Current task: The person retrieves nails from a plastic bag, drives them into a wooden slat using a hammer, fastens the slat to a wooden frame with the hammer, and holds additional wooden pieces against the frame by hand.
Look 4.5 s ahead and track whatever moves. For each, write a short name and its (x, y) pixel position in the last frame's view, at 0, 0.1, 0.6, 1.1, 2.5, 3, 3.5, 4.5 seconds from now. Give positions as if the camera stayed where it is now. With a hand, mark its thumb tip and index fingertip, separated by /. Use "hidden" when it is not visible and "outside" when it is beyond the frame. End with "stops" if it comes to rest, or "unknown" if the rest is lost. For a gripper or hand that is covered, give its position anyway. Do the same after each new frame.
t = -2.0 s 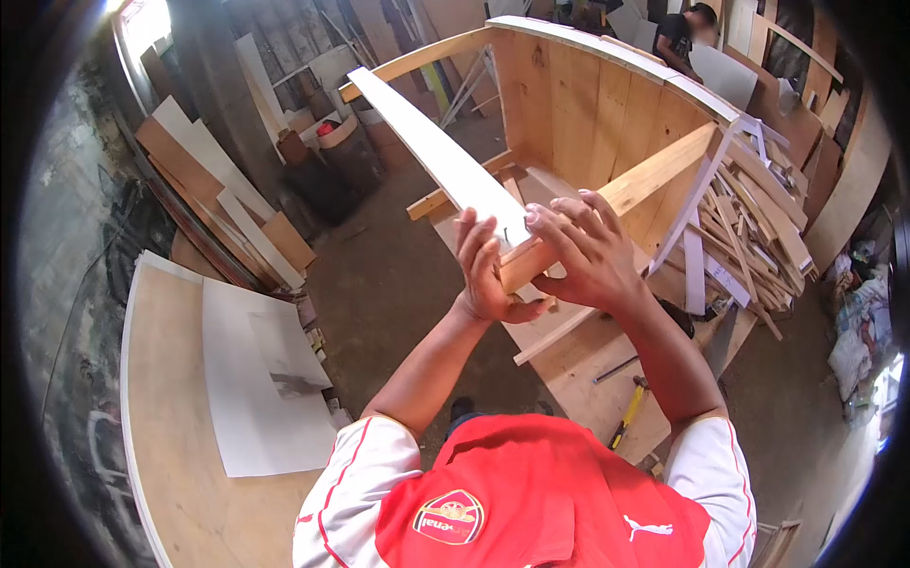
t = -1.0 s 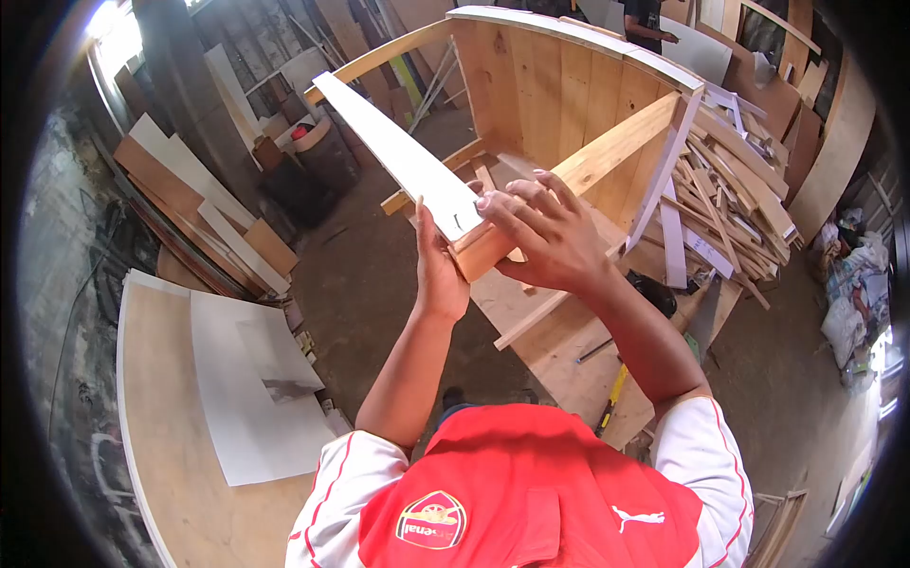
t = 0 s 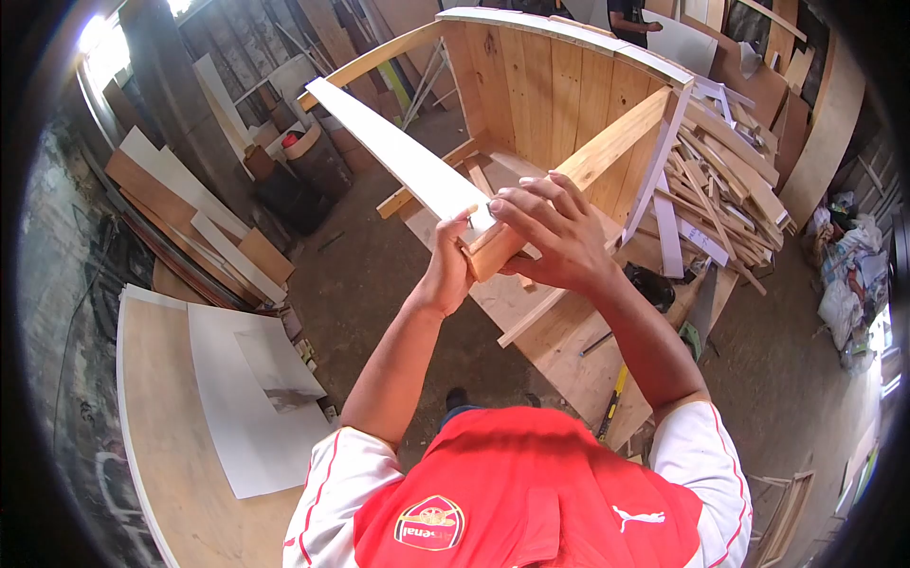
white-faced wooden slat: (392, 148) (391, 149) (435, 234) (428, 192) (349, 137) (362, 139) stops
left hand: (458, 210)/(498, 201) (460, 211)/(501, 201) (461, 211)/(510, 212) (467, 208)/(505, 202) (463, 207)/(486, 184) (408, 190)/(472, 178) (416, 198)/(475, 184) (366, 155)/(405, 136)
right hand: (509, 259)/(492, 204) (510, 262)/(494, 205) (510, 262)/(495, 199) (503, 272)/(503, 201) (452, 242)/(469, 192) (445, 238)/(473, 191) (454, 237)/(480, 193) (451, 233)/(484, 190)

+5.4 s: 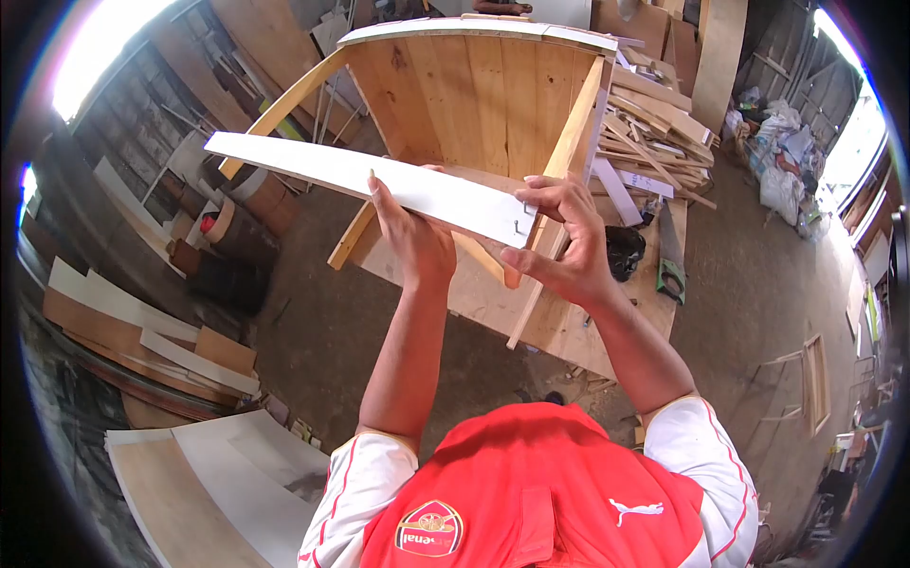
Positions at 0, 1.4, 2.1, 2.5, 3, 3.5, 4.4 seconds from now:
white-faced wooden slat: (350, 170) (310, 241) (392, 286) (396, 288) (407, 292) stops
left hand: (380, 182)/(394, 161) (342, 253)/(345, 219) (436, 305)/(443, 314) (446, 310)/(451, 319) (380, 291)/(393, 300) (347, 263)/(353, 271) (343, 265)/(346, 273)
right hand: (505, 253)/(523, 197) (503, 345)/(500, 296) (490, 345)/(493, 320) (495, 345)/(495, 319) (505, 336)/(505, 313) (504, 336)/(503, 314) (497, 339)/(519, 321)

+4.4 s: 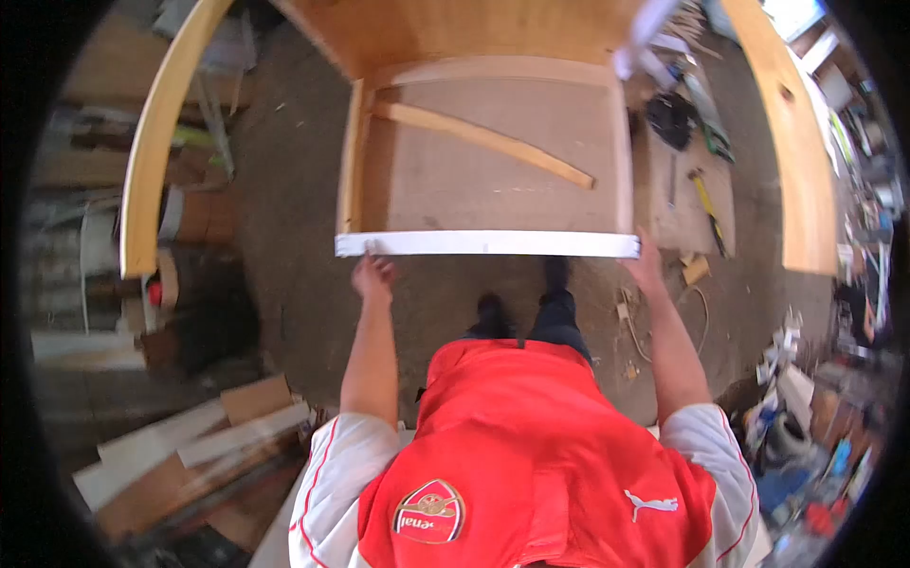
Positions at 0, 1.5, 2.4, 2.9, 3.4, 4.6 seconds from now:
left hand: (367, 248)/(372, 255) (345, 243)/(340, 245) (342, 240)/(336, 248) (342, 242)/(334, 247) (344, 242)/(337, 246) (343, 243)/(342, 242)

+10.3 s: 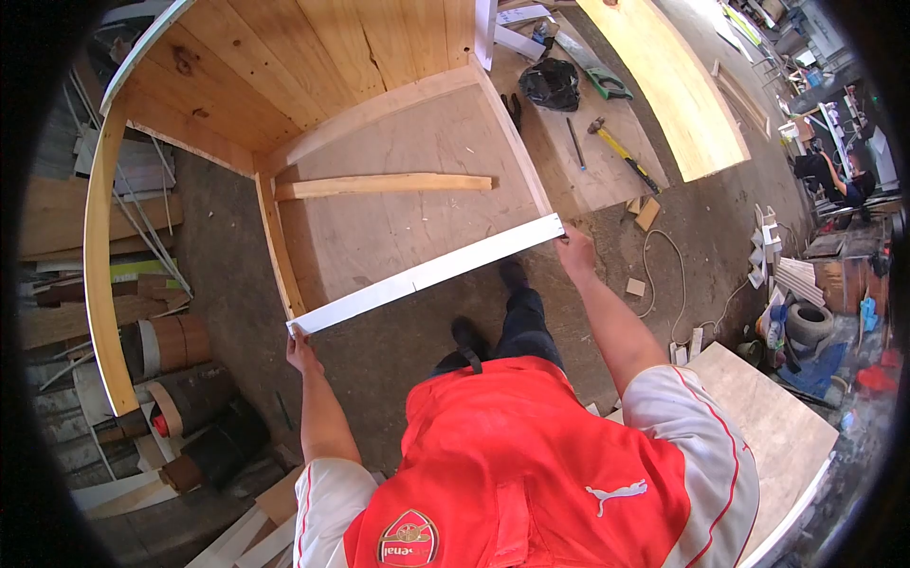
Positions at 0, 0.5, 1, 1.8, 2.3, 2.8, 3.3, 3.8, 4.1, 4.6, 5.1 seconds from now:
white-faced wooden slat: (421, 277) (421, 276) (421, 277) (422, 276) (425, 273) (429, 297) (351, 320) (272, 232) (220, 268) (201, 287) (205, 297)
left hand: (294, 326)/(296, 325) (294, 326)/(296, 326) (294, 327)/(297, 326) (295, 327)/(297, 327) (291, 327)/(293, 325) (224, 371)/(217, 355) (130, 441)/(125, 432) (97, 393)/(95, 371) (101, 390)/(102, 371) (100, 413)/(101, 386) (105, 424)/(96, 387)
right hand: (554, 237)/(559, 227) (553, 237)/(559, 227) (553, 238)/(559, 227) (554, 237)/(559, 227) (560, 234)/(566, 213) (649, 238)/(683, 214) (760, 200)/(803, 162) (746, 158)/(770, 115) (733, 141)/(751, 104) (726, 135)/(742, 100) (730, 134)/(742, 95)

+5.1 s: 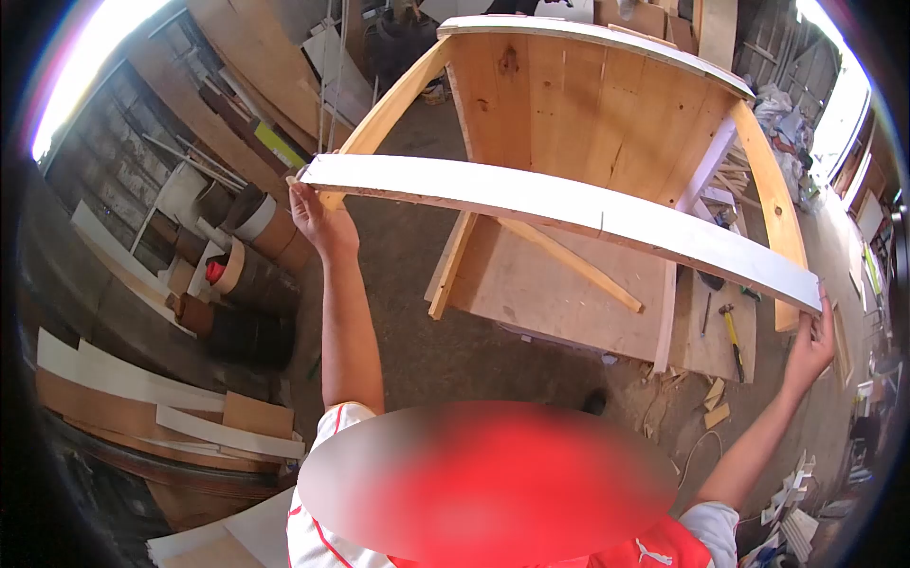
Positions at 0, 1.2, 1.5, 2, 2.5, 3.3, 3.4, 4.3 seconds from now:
white-faced wooden slat: (580, 206) (662, 230) (663, 232) (740, 258) (757, 266) (770, 269) (772, 270) (788, 274)
left hand: (297, 187)/(310, 164) (310, 216)/(272, 195) (806, 347)/(831, 277) (809, 320)/(815, 272) (807, 319)/(813, 273) (785, 320)/(812, 288) (782, 317)/(811, 287) (784, 303)/(802, 291)
right hand: (808, 310)/(822, 288) (796, 310)/(808, 302) (793, 312)/(807, 300) (788, 317)/(806, 301) (784, 320)/(804, 302) (783, 323)/(805, 303) (786, 322)/(806, 304) (794, 324)/(812, 306)

